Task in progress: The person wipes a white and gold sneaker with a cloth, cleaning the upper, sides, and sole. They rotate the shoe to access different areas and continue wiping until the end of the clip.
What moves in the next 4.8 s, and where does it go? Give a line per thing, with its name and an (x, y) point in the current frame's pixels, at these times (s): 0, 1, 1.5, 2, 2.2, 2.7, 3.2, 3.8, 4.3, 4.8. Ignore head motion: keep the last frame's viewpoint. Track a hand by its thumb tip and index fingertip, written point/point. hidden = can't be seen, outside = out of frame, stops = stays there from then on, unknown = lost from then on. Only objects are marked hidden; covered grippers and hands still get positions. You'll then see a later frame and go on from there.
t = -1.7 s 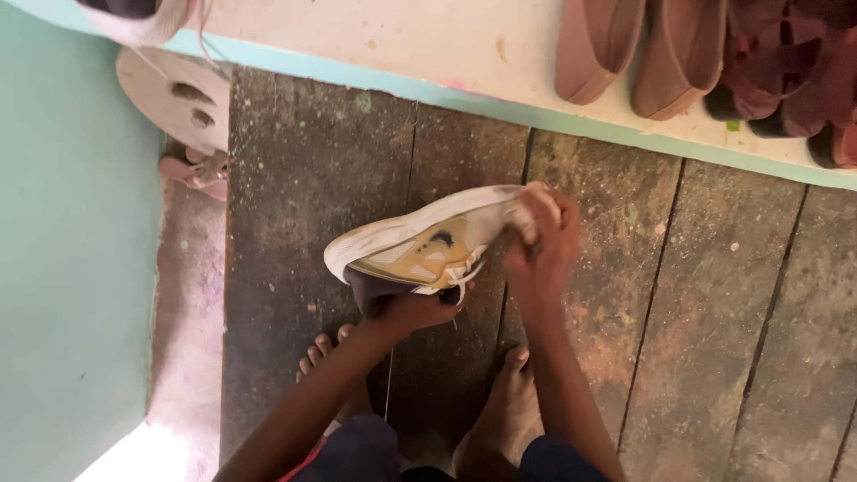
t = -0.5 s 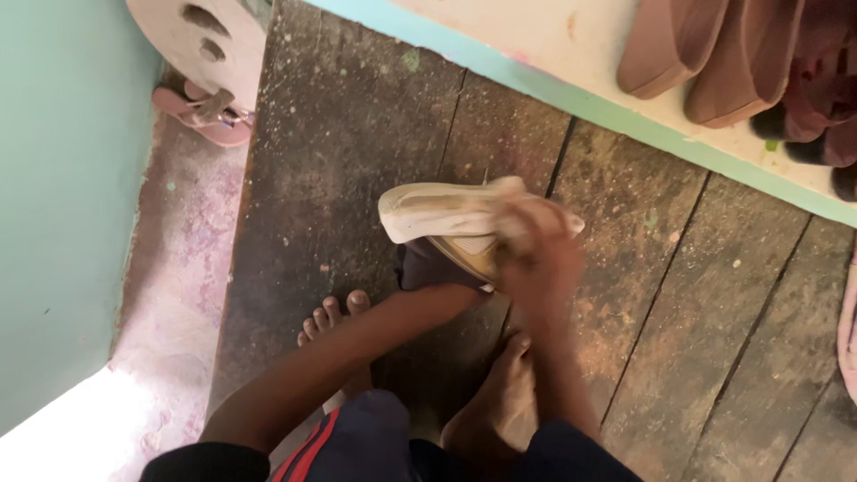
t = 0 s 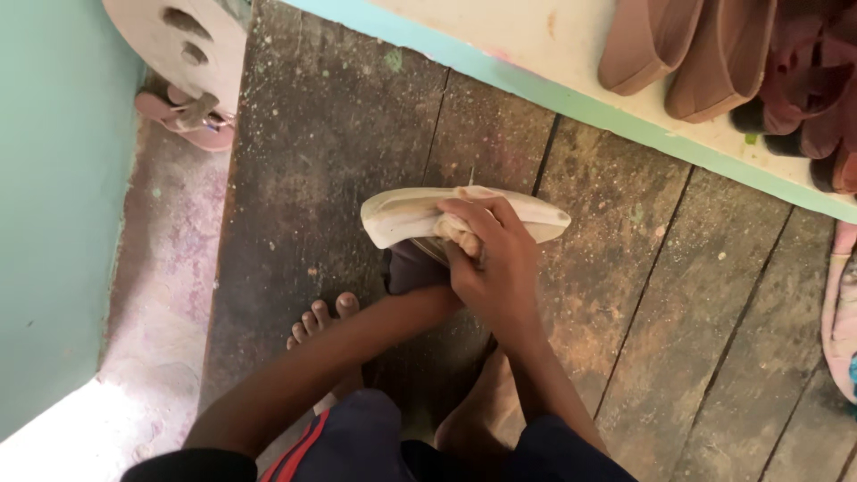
white and gold sneaker: (449, 228) (447, 236) (452, 234) (446, 231) (448, 219) (457, 227) (451, 226) (439, 221) (457, 192) (466, 190)
crumpled peach cloth: (458, 228) (552, 238) (580, 255) (496, 253) (574, 248) (463, 245) (580, 230) (558, 217) (553, 170) (584, 177)
left hand: (491, 286)/(478, 240) (483, 289)/(472, 244) (487, 296)/(481, 246) (489, 298)/(484, 247) (474, 287)/(467, 238) (482, 294)/(477, 245) (488, 289)/(474, 236) (488, 275)/(485, 237) (478, 224)/(477, 214) (470, 205)/(480, 197)
right hand: (455, 242)/(450, 203) (529, 253)/(556, 226) (566, 271)/(620, 251) (485, 260)/(496, 246) (562, 254)/(595, 231) (439, 275)/(418, 244) (561, 232)/(575, 221) (556, 227)/(569, 214) (532, 221)/(549, 183) (555, 196)/(582, 170)

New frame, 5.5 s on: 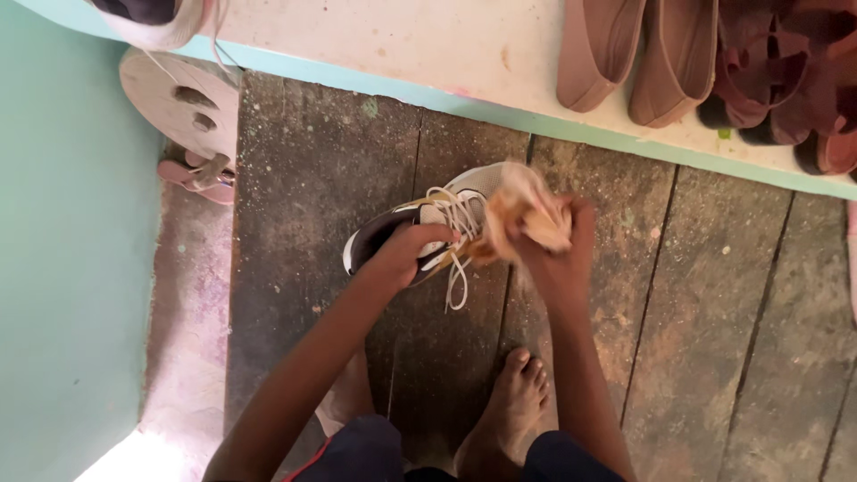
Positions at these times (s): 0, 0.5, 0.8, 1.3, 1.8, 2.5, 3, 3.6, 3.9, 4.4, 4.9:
white and gold sneaker: (437, 222) (429, 222) (428, 222) (425, 238) (432, 239) (437, 223) (440, 219) stops
crumpled peach cloth: (522, 212) (498, 208) (507, 188) (510, 216) (507, 193) (538, 195) (504, 249) (487, 241) (521, 172) (487, 230) (502, 207)
left hand: (451, 232)/(460, 227) (450, 231)/(460, 224) (449, 231)/(458, 226) (458, 241)/(466, 236) (458, 243)/(466, 240) (447, 236)/(454, 225) (442, 228)/(446, 217) stops
right hand: (522, 230)/(546, 203) (498, 254)/(494, 203) (508, 211)/(523, 169) (505, 245)/(502, 212) (525, 218)/(515, 170) (535, 215)/(545, 178) (489, 258)/(514, 232) (478, 264)/(488, 232) (523, 181)/(535, 152) (494, 254)/(496, 227) (486, 241)/(482, 210)

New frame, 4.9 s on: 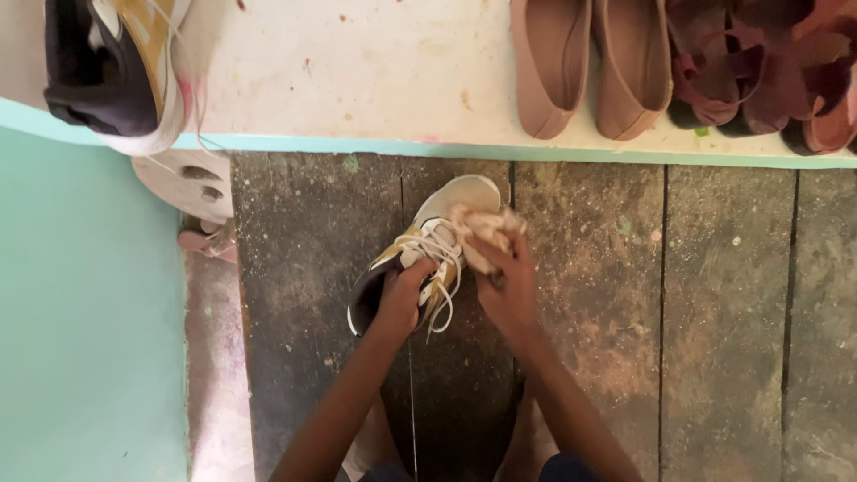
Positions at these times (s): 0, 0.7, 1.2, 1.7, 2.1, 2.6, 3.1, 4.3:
white and gold sneaker: (424, 250) (426, 255) (429, 276) (433, 292) (445, 276) (446, 281) (423, 280) (432, 285)
crumpled peach cloth: (486, 234) (485, 255) (521, 206) (447, 293) (381, 338) (526, 264) (376, 326) (508, 257)
left hand: (432, 262)/(437, 249) (433, 265)/(437, 250) (461, 314)/(458, 290) (467, 324)/(465, 298) (476, 318)/(473, 290) (480, 320)/(474, 288) (436, 327)/(456, 300) (476, 330)/(457, 282)
right hand: (476, 269)/(466, 241) (488, 278)/(497, 254) (527, 229)/(531, 193) (474, 327)/(438, 294) (419, 377)/(378, 351) (517, 281)/(523, 246) (373, 342)/(367, 321) (503, 260)/(507, 248)

